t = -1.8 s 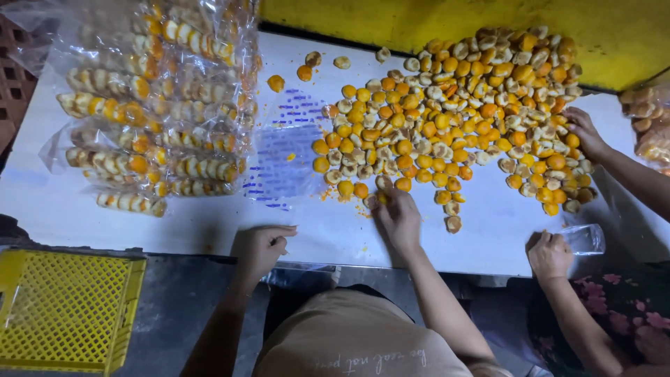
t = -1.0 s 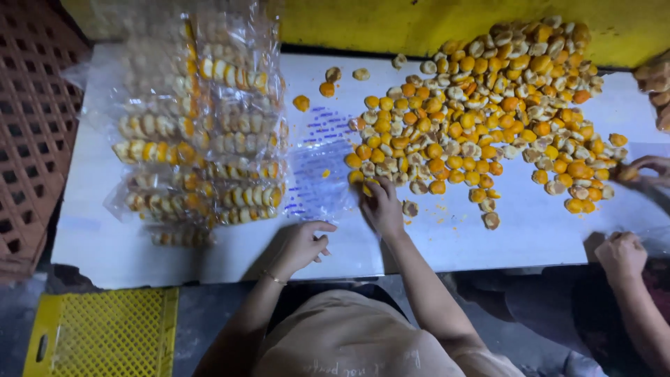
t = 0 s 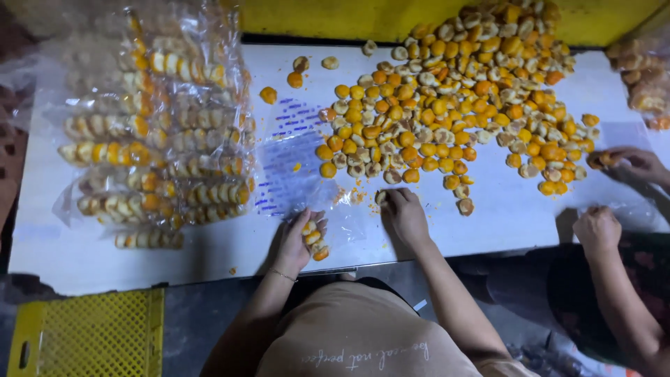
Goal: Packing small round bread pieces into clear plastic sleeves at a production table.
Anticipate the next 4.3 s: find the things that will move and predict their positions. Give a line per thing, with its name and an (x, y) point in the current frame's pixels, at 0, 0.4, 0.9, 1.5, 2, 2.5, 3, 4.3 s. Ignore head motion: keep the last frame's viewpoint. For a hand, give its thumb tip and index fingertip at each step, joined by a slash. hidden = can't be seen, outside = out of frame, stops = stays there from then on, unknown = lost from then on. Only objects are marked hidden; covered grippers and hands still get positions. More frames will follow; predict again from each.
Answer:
clear plastic sleeve: (322, 235) (349, 245) (330, 237) (300, 227) (164, 58) (182, 65) stops
clear plastic sleeve: hidden hidden hidden hidden hidden (296, 198) (334, 225) (342, 238)
handful of round bread pieces: (315, 241) (351, 252) (331, 248) (303, 234) hidden hidden hidden hidden
left hand: (308, 209)/(316, 216) (346, 213)/(344, 220) (312, 210)/(322, 214) (302, 216)/(301, 203) (165, 78)/(162, 66) (299, 196)/(300, 192) (309, 207)/(305, 229) (316, 231)/(326, 222)
right hand: (383, 205)/(388, 195) (357, 229)/(351, 226) (380, 196)/(389, 182) (315, 236)/(298, 209) (311, 211)/(306, 184) (305, 195)/(304, 183) (361, 208)/(363, 215) (389, 173)/(405, 151)

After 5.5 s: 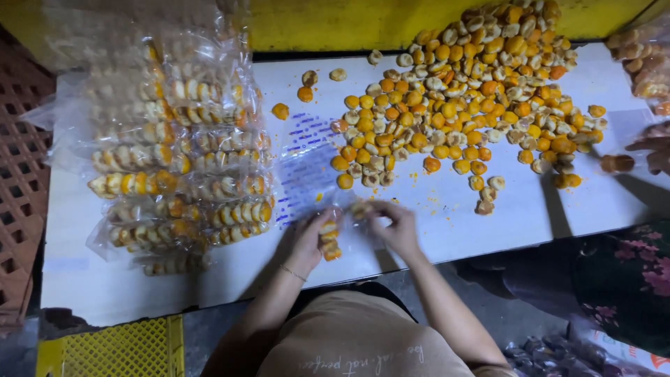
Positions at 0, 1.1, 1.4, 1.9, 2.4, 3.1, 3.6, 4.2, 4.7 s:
clear plastic sleeve: (335, 232) (331, 240) (350, 241) (338, 240) (206, 130) stops
clear plastic sleeve: hidden hidden hidden hidden hidden (329, 207) (365, 242) (371, 255) (361, 255)
handful of round bread pieces: (330, 241) (328, 250) (350, 249) (345, 245) (204, 130) (197, 133) stops
handful of round bread pieces: hidden hidden hidden hidden hidden hidden hidden (378, 193) (401, 179)
left hand: (329, 206)/(330, 213) (316, 221)/(322, 228) (336, 215)/(341, 224) (345, 244)/(334, 230) (185, 120)/(171, 87) (329, 192)/(327, 191) (327, 233)/(341, 229) (334, 260)/(346, 252) (322, 252)/(338, 245)
right hand: (372, 213)/(373, 209) (391, 199)/(386, 189) (380, 220)/(384, 204) (361, 256)/(340, 224) (338, 226)/(331, 206) (340, 195)/(338, 194) (417, 171)/(419, 161) (371, 199)/(375, 184) (393, 182)/(401, 169)

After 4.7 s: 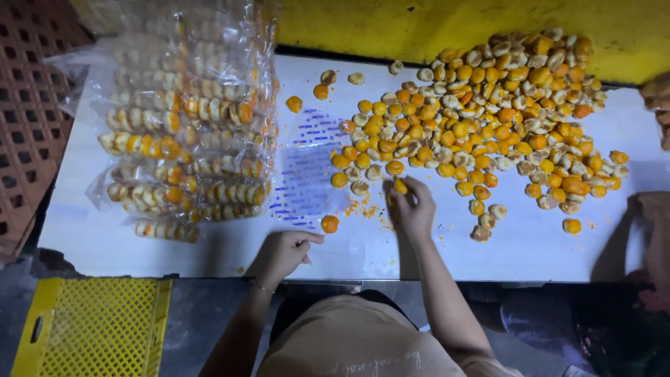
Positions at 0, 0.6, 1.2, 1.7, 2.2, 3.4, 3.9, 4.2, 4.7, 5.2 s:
clear plastic sleeve: (341, 253) (329, 251) (352, 243) (348, 239) (320, 247) (303, 231) (264, 165) (219, 106) (213, 105) (213, 105)
clear plastic sleeve: hidden hidden hidden hidden hidden hidden hidden hidden (321, 202) (360, 246)
handful of round bread pieces: (399, 187) (394, 189) (371, 198) (343, 228) (318, 255) (299, 240) (252, 163) (234, 140) (205, 104) (205, 104)
left hand: (304, 242)/(321, 239) (293, 232)/(312, 232) (347, 229)/(355, 223) (366, 241)/(361, 234) (301, 232)/(316, 231) (298, 203)/(298, 204) (221, 158)/(234, 152) (218, 127)/(214, 100) (319, 197)/(317, 185) (330, 231)/(338, 232)
right hand: (390, 189)/(400, 177) (382, 196)/(395, 184) (368, 209)/(374, 181) (380, 257)/(369, 248) (374, 202)/(373, 194) (299, 214)/(290, 209) (322, 221)/(321, 186) (335, 215)/(332, 194) (330, 194)/(328, 189) (423, 200)/(429, 186)

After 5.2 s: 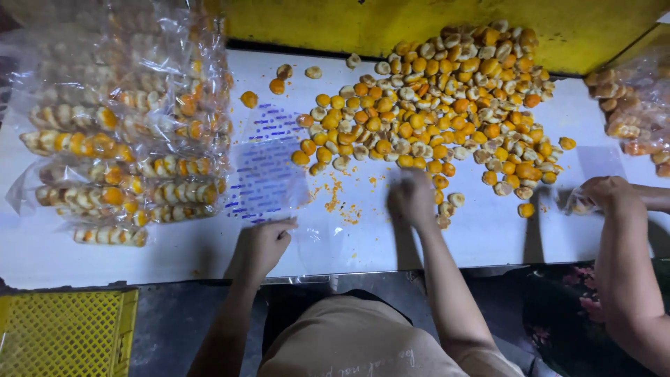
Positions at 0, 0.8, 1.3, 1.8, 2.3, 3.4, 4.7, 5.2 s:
clear plastic sleeve: (318, 243) (285, 254) (295, 245) (306, 250) (313, 224) (280, 226) (153, 98) (159, 98)
handful of round bread pieces: hidden (409, 162) (392, 145) (366, 167) hidden (277, 231) (148, 97) (149, 97)
left hand: (286, 229)/(295, 230) (245, 239)/(263, 236) (259, 225)/(277, 223) (293, 215)/(301, 214) (315, 224)/(331, 211) (265, 203)/(271, 205) (138, 141)/(120, 114) (268, 190)/(273, 184)
right hand: (383, 194)/(389, 180) (404, 167)/(415, 159) (382, 150)/(399, 135) (355, 182)/(374, 152) (321, 242)/(295, 206) (327, 179)/(325, 172) (269, 214)/(265, 184) (281, 190)/(277, 178)

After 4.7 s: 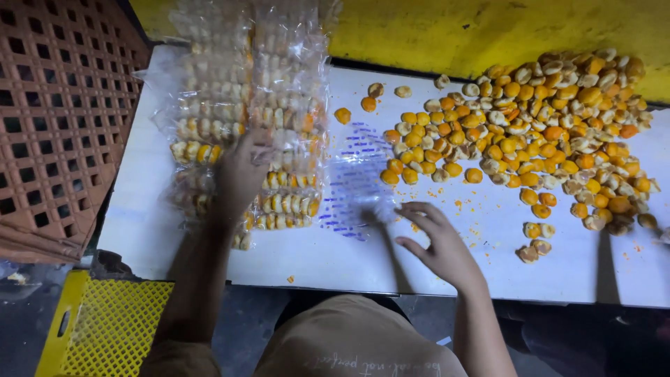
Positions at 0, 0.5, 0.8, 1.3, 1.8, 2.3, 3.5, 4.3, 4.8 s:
clear plastic sleeve: hidden (359, 209) (366, 220) (383, 244) (371, 264) (364, 267) (386, 226) (358, 251) (345, 241)
handful of round bread pieces: hidden hidden hidden (467, 171) (424, 158) (461, 172) hidden (357, 258) (344, 249)
left hand: (274, 160)/(266, 136) (362, 208)/(367, 203) (378, 206)/(373, 208) (381, 254)/(390, 241) (361, 259)/(372, 254) (350, 250)/(367, 246) (424, 227)/(415, 218) (358, 235)/(365, 240) (346, 217)/(352, 224)
right hand: (396, 241)/(394, 211) (379, 210)/(376, 199) (391, 209)/(385, 211) (468, 180)/(479, 168) (437, 169)/(448, 153) (458, 175)/(485, 164) (399, 244)/(400, 242) (423, 221)/(423, 213) (387, 215)/(389, 208)

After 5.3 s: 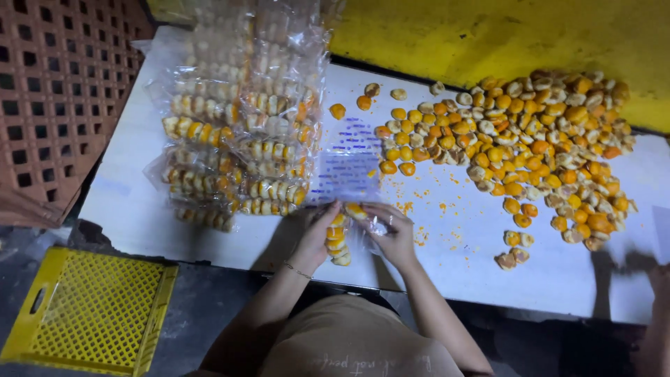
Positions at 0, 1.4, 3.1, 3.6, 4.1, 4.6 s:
clear plastic sleeve: (339, 236) (273, 220) (262, 225) stops
clear plastic sleeve: hidden hidden hidden (375, 264) (367, 264) (352, 262)
handful of round bread pieces: (337, 243) (271, 221) (257, 226) stops
left hand: (338, 195)/(342, 205) (250, 223)/(252, 204) unknown
right hand: (365, 224)/(365, 209) (328, 234)/(324, 228) (566, 170)/(557, 169) (462, 168)/(472, 151) (434, 213)/(444, 205) (428, 203)/(430, 193)

